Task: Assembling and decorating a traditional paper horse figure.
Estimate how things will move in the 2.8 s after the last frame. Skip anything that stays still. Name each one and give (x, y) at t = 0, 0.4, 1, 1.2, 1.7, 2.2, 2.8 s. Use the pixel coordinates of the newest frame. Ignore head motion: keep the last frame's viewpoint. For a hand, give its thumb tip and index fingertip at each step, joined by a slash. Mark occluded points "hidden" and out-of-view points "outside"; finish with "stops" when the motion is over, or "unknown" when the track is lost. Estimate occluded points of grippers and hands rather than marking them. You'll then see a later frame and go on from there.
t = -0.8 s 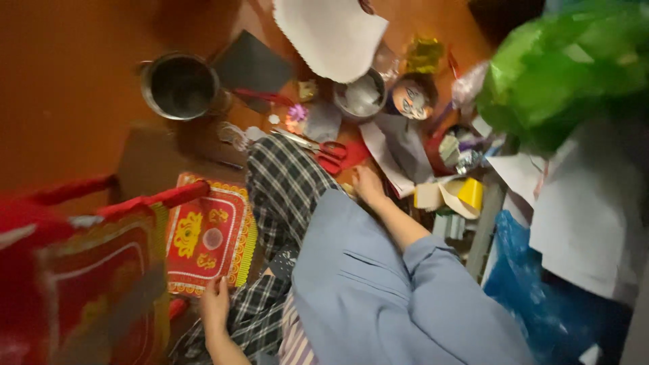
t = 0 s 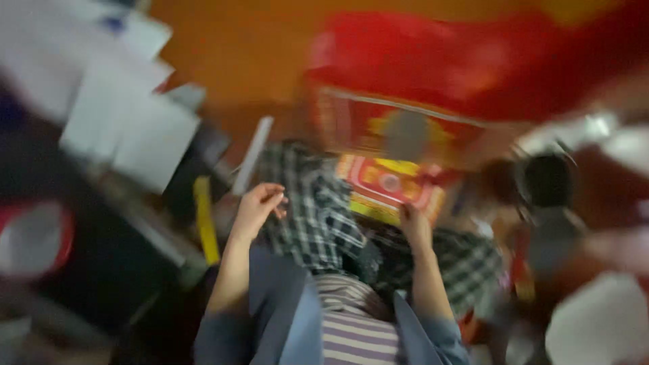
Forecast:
left hand: (282, 197)/(282, 191) (211, 218)/(208, 219) (229, 191)/(226, 181) (224, 194)/(225, 185) (289, 161)/(288, 160) (368, 211)/(370, 202) (363, 208)/(362, 204)
right hand: (399, 210)/(400, 203) (400, 209)/(401, 204) (401, 208)/(403, 203) (402, 209)/(403, 204) (401, 209)/(401, 202) (404, 211)/(403, 211) (454, 173)/(488, 164)

